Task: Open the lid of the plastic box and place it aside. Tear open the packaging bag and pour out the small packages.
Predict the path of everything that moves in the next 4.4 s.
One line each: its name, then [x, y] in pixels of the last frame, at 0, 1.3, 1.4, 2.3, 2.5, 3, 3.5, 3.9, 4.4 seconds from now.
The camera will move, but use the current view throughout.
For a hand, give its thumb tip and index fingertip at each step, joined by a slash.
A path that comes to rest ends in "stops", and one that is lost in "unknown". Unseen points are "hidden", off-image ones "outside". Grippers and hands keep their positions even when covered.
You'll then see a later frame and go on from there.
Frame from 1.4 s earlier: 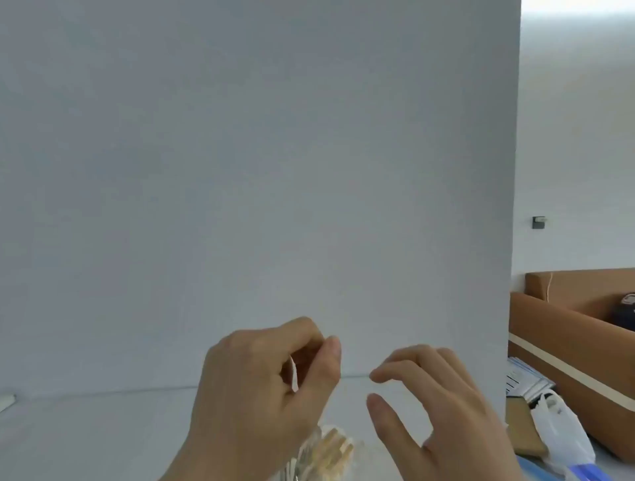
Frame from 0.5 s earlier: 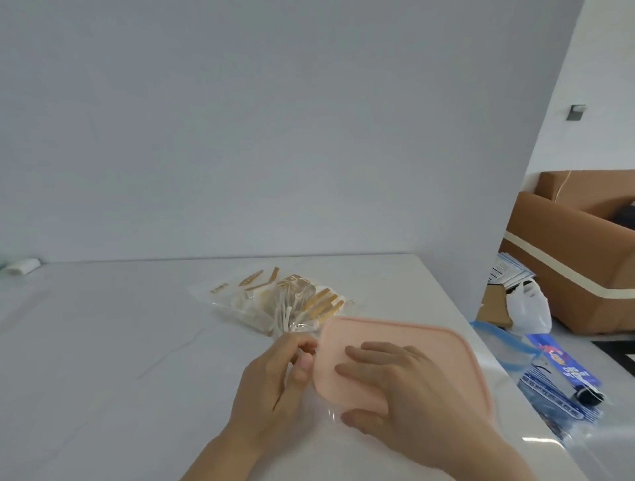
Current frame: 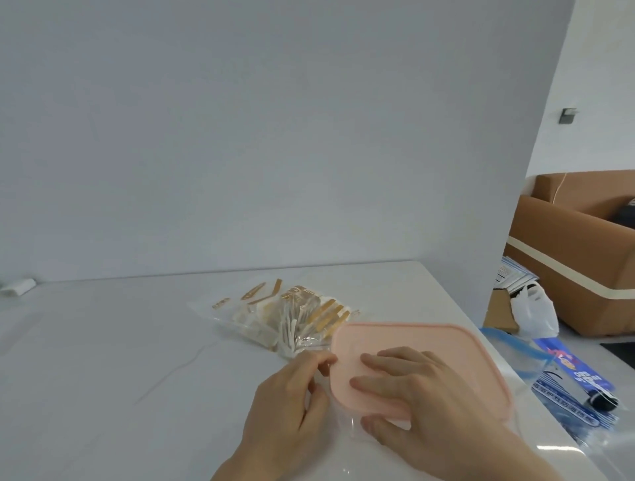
pink plastic lid: [419, 372] [506, 292] [550, 305] [463, 353] stops
clear plastic box: [417, 401] [437, 405] [448, 412] [437, 335] [439, 340] [454, 333] stops
clear packaging bag with gold print: [283, 317] [283, 317] [283, 317] [283, 317] [283, 317] [283, 317] [302, 323] [301, 321] [282, 343]
left hand: [319, 386]/[339, 362] [379, 444]/[378, 405] [385, 442]/[374, 423] [453, 388]/[422, 380] [457, 412]/[452, 381] [346, 317]/[321, 293] [316, 352]/[309, 330] [323, 351]/[274, 301] [245, 392]/[240, 357]
right hand: [362, 432]/[350, 388] [536, 283]/[520, 291] [600, 278]/[570, 287] [486, 340]/[477, 334] [478, 347]/[475, 345] [477, 342]/[473, 344] [477, 344]/[470, 341] [485, 356]/[472, 347] [490, 358]/[479, 352]

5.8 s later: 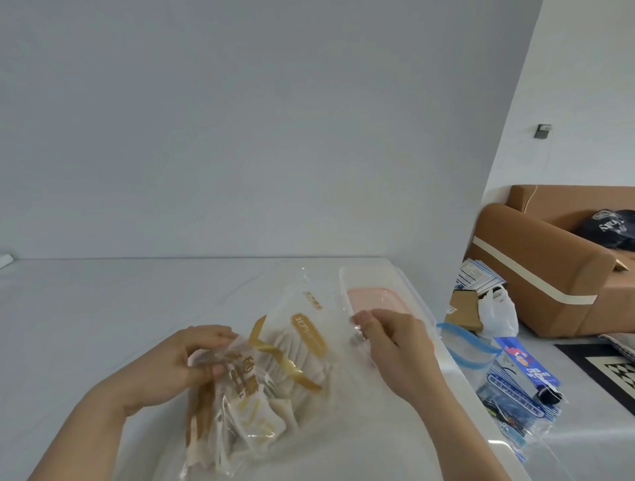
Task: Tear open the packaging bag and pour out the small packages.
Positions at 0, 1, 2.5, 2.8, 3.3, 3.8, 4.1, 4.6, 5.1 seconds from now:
clear packaging bag with gold print: [270, 377] [303, 377] [286, 347] [282, 372] [290, 390] [266, 310] [260, 298] [233, 289] [242, 299]
heap of small white and gold sachets: hidden hidden hidden hidden hidden hidden hidden [223, 289] [276, 340]
left hand: [227, 368]/[244, 345] [369, 319]/[323, 336] [279, 259]/[272, 296] [335, 304]/[308, 329] [358, 335]/[320, 367] [171, 298]/[246, 295] [213, 277]/[250, 271] [197, 264]/[222, 261] [222, 268]/[230, 272]
right hand: [365, 309]/[353, 330] [352, 313]/[342, 332] [384, 326]/[399, 342] [332, 362]/[342, 366] [304, 388]/[291, 362] [269, 401]/[245, 297] [273, 329]/[265, 294] [314, 338]/[321, 342] [338, 334]/[337, 328]

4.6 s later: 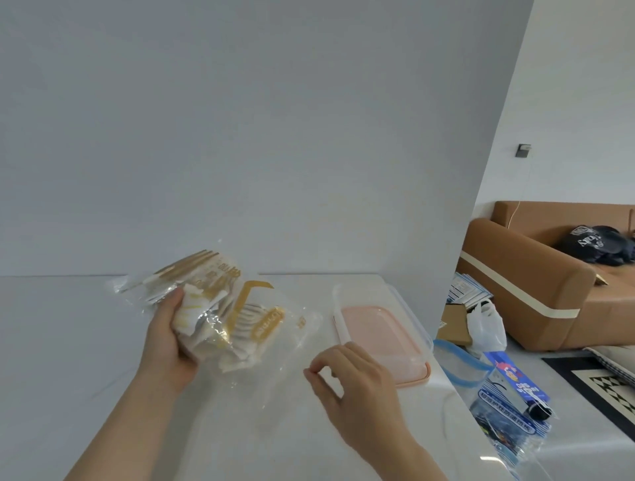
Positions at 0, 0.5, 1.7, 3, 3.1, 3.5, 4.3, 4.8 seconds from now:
clear packaging bag with gold print: [223, 312] [233, 324] [278, 304] [309, 273] [310, 273] [306, 266] [257, 222] [301, 273]
heap of small white and gold sachets: [213, 312] [268, 366] [287, 390] [292, 421] stops
left hand: [186, 286]/[212, 282] [212, 290]/[221, 294] [267, 281]/[252, 251] [303, 279]/[275, 239] [304, 277]/[276, 238] [296, 271]/[273, 238] [246, 244]/[211, 199] [276, 271]/[252, 233]
right hand: [309, 366]/[317, 370] [334, 360]/[333, 353] [335, 388]/[334, 373] [336, 382]/[338, 362] [336, 381]/[338, 363] [336, 381]/[337, 364] [357, 350]/[342, 343] [410, 307]/[376, 299]

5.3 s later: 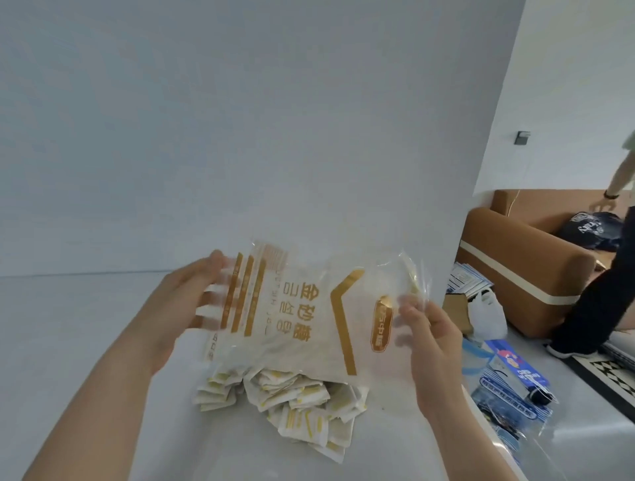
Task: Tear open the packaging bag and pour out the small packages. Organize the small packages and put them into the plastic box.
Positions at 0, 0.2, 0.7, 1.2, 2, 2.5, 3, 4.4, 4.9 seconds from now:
clear packaging bag with gold print: [313, 312] [316, 321] [317, 325] [305, 302] [603, 326] [581, 432] [568, 478] hidden hidden
left hand: [219, 251]/[242, 264] [228, 250]/[247, 278] [207, 251]/[226, 278] [184, 243]/[207, 265] [462, 343]/[455, 364] [496, 365]/[494, 389] [507, 379]/[500, 404] [313, 386]/[303, 338] [311, 380]/[295, 338]
right hand: [405, 304]/[396, 302] [431, 292]/[399, 317] [436, 295]/[408, 326] [393, 302]/[390, 300] [592, 369]/[588, 372] outside outside [333, 350]/[338, 362] [325, 397]/[314, 362]

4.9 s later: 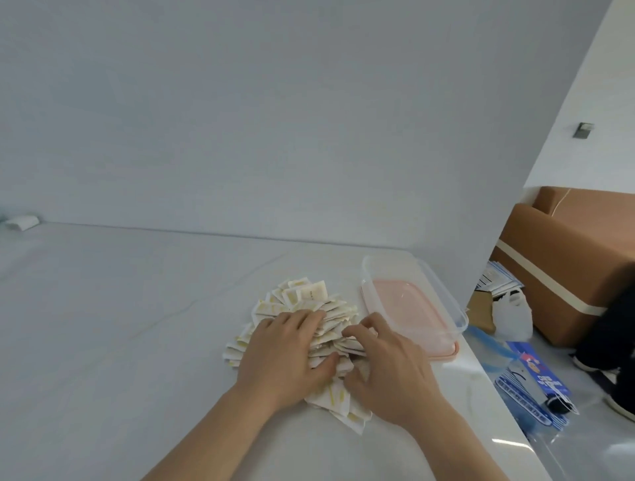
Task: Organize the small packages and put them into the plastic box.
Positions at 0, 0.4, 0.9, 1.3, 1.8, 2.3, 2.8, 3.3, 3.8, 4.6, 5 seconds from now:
small stack of white and gold sachets: hidden [354, 344] [372, 323] [308, 336] [281, 337] [292, 344] [306, 353] [309, 346] [305, 350] [317, 363] [318, 365]
left hand: [338, 353]/[324, 310] [335, 334]/[326, 308] [311, 309]/[314, 285] [303, 307]/[325, 321] [292, 312]/[303, 303] [298, 309]/[324, 319] [313, 308]/[338, 331] [295, 304]/[328, 320] [294, 302]/[332, 314] [342, 358]/[348, 347] [340, 353]/[342, 353]
right hand: [350, 370]/[341, 336] [359, 347]/[358, 345] [368, 323]/[367, 325] [323, 359]/[316, 331] [332, 378]/[333, 342] [355, 337]/[359, 336] [371, 314]/[375, 314] [320, 349]/[325, 349] [302, 367]/[303, 340] [319, 392]/[317, 314] [308, 402]/[315, 331]

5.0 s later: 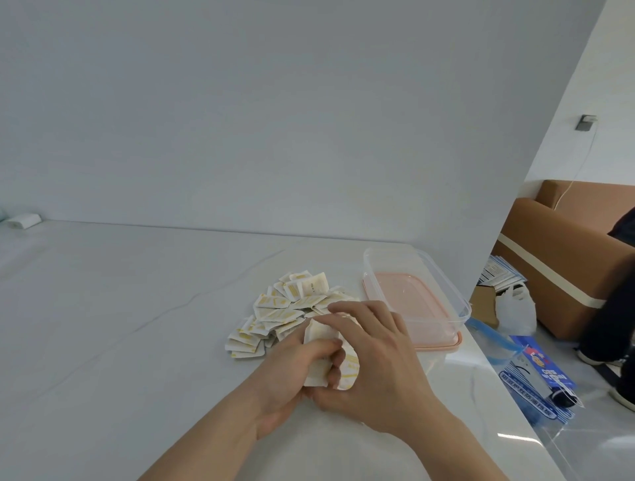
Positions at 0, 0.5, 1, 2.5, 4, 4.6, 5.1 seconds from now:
small stack of white and gold sachets: [319, 353] [283, 328] [288, 332] [266, 318] [312, 334] [304, 329] [315, 336]
left hand: [341, 341]/[344, 342] [294, 297]/[303, 299] [296, 299]/[312, 304] [271, 292]/[275, 288] [301, 293]/[339, 308] [304, 306]/[327, 306] [326, 321]/[343, 317]
right hand: [310, 390]/[316, 320] [350, 342]/[355, 345] [333, 399]/[335, 352] [348, 348]/[338, 313] [344, 323]/[332, 307] [305, 354]/[322, 314] [302, 386]/[329, 289]

